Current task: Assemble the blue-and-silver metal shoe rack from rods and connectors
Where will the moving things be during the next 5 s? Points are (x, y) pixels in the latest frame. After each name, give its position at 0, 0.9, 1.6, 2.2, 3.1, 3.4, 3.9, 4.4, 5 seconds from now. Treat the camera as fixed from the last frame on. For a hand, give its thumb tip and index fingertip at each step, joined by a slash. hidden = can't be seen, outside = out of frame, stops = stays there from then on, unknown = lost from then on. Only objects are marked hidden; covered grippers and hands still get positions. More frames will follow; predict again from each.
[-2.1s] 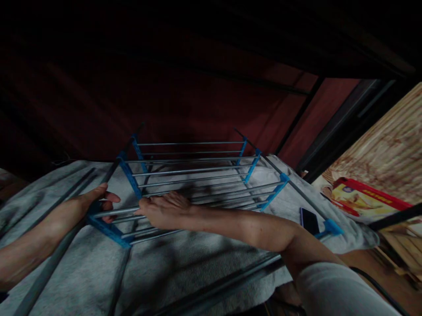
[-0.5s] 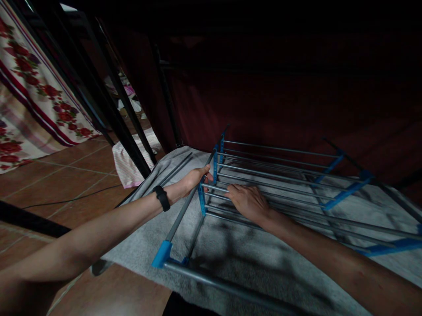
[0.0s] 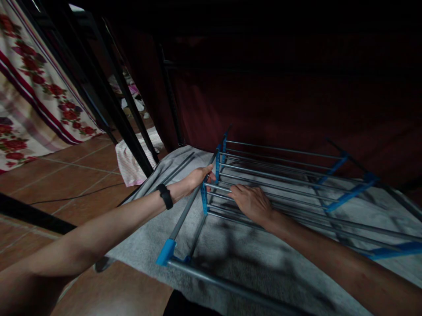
right hand: (229, 196)/(233, 196) (230, 198)/(233, 198) (230, 198)/(233, 200) (230, 196)/(234, 198) (230, 194)/(234, 197) (230, 195)/(233, 198) (230, 194)/(234, 197) (229, 194)/(233, 197) (241, 198)/(242, 196)

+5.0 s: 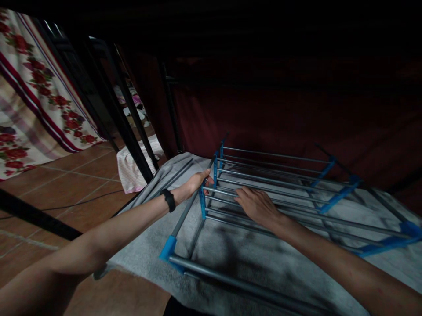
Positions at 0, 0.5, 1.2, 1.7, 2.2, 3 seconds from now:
blue-and-silver metal shoe rack: (277, 205) (278, 206) (273, 201) (268, 200) (271, 198) (274, 197)
right hand: (236, 200)/(237, 199) (236, 199)/(238, 201) (249, 223)/(238, 218) (395, 188)/(380, 183) unknown

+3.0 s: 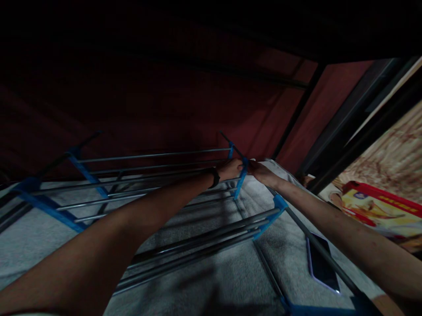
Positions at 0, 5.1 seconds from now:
blue-and-silver metal shoe rack: (181, 215) (160, 229)
left hand: (242, 168)/(242, 172) (32, 180)/(49, 192)
right hand: (246, 167)/(243, 168) (87, 195)/(105, 196)

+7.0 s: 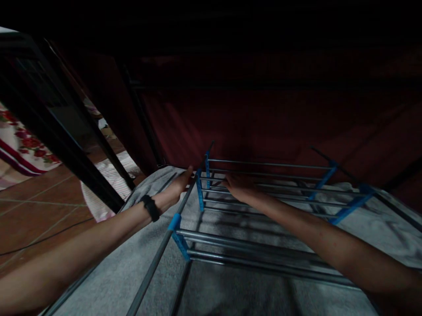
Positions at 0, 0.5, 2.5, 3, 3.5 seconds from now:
blue-and-silver metal shoe rack: (270, 225) (269, 225) (264, 227) (263, 228) (265, 232)
left hand: (194, 169)/(200, 178) (198, 196)/(196, 204) (196, 195)/(192, 207) unknown

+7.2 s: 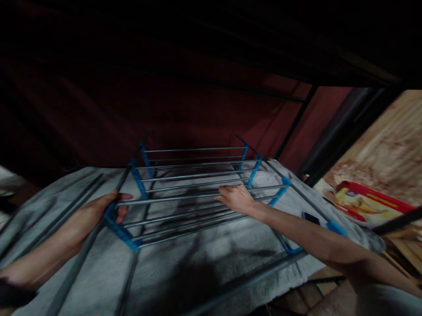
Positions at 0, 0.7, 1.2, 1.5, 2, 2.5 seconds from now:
left hand: (121, 190)/(132, 196) (119, 193)/(130, 199) (118, 193)/(131, 199) (118, 192)/(130, 200) (119, 191)/(130, 200) (115, 190)/(123, 201)

